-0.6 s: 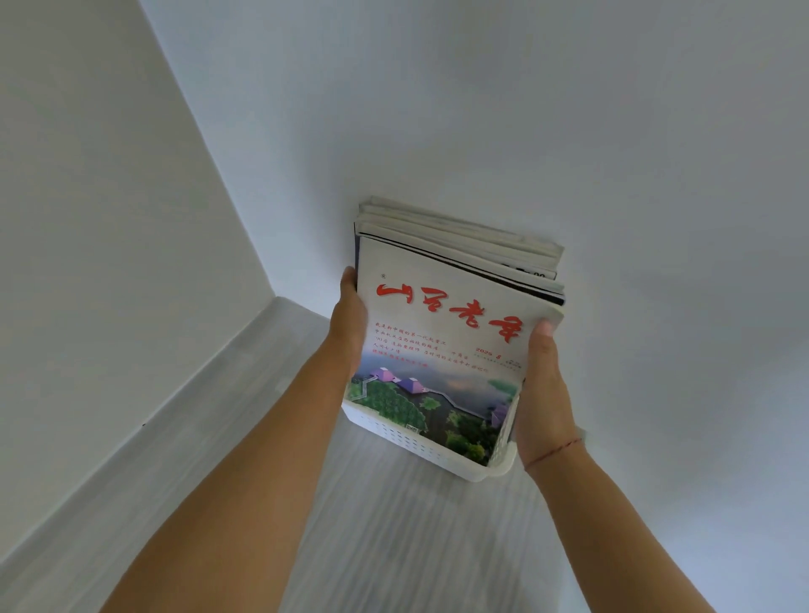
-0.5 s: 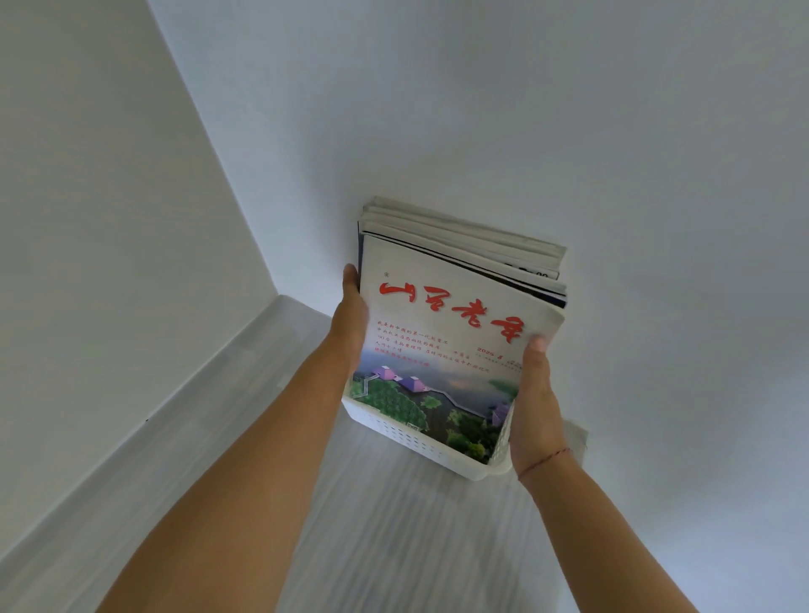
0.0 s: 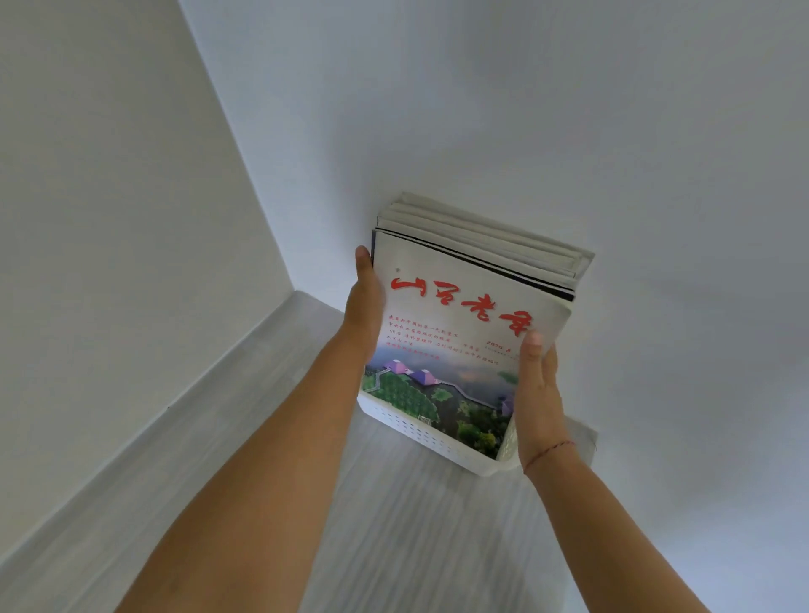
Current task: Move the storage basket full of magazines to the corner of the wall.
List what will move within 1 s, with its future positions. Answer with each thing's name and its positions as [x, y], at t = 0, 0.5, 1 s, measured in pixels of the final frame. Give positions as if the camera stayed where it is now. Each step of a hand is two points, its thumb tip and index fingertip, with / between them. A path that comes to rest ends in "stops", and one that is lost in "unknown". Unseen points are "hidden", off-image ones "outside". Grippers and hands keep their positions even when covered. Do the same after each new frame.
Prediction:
left hand: [366, 248]/[412, 273] [402, 202]/[401, 236] [382, 197]/[408, 228]
right hand: [530, 331]/[532, 319] [574, 247]/[565, 274] [564, 248]/[569, 289]

